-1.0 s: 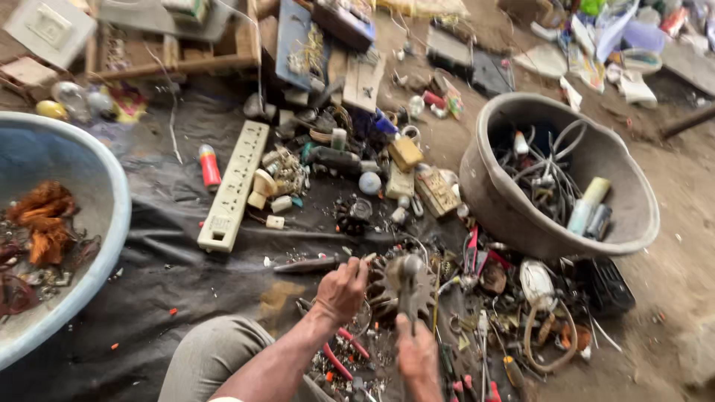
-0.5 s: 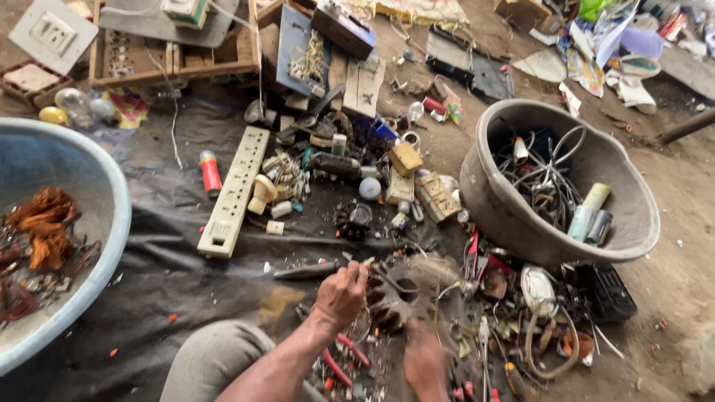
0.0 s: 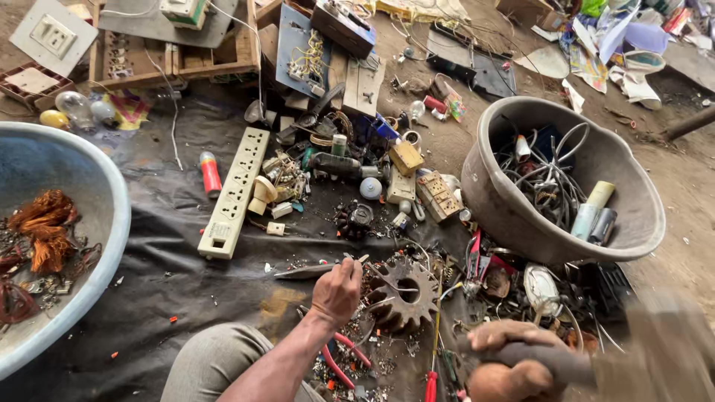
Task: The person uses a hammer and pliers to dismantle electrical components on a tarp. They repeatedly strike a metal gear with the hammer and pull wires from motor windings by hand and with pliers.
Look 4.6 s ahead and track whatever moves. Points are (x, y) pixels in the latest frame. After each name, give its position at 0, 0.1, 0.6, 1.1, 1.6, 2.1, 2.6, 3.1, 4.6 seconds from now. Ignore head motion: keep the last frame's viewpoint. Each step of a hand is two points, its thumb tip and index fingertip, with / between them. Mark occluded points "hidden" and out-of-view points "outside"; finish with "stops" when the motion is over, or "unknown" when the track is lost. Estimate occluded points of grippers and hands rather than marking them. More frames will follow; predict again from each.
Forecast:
metal hammer with dark handle: (598, 366) (544, 367) (554, 310) (423, 289) (409, 296) (415, 332) (421, 344) stops
thin wire piece with pale tip: (363, 260) (361, 260) (359, 253) (351, 251) (353, 252) hidden hidden hidden hidden
left hand: (350, 275)/(353, 260) (349, 276)/(352, 260) (347, 270)/(350, 255) (343, 268)/(347, 250) (342, 269)/(346, 251) (343, 261)/(352, 248) (344, 234)/(352, 245) (283, 195)/(293, 206) (384, 273)/(387, 286)
right hand: (509, 349)/(492, 331) (438, 323)/(438, 322) (491, 350)/(481, 331) (423, 326)/(418, 335) (405, 321)/(406, 340) (414, 332)/(431, 330) (356, 325)/(358, 335) (358, 367)/(346, 350) (386, 323)/(382, 316)

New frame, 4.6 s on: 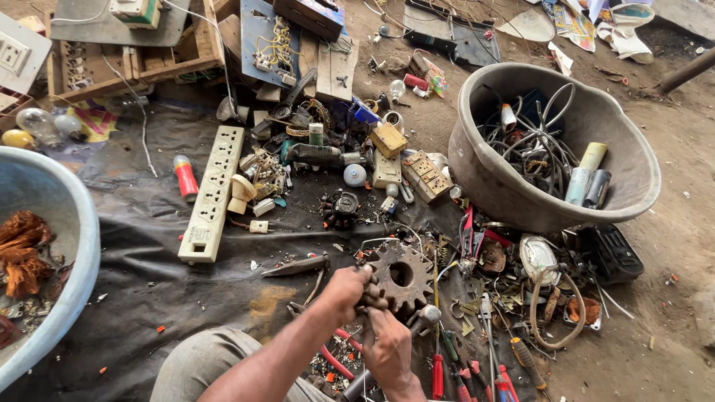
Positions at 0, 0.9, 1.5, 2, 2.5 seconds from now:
metal hammer with dark handle: (414, 329) (404, 332) (462, 295) (409, 259) (414, 261)
left hand: (368, 266)/(372, 279) (352, 273)/(348, 267) (349, 276)/(348, 277) stops
right hand: (371, 317)/(367, 310) (391, 338)/(398, 341) (438, 323)/(430, 326) (412, 291)/(408, 293) (413, 288)/(406, 292)

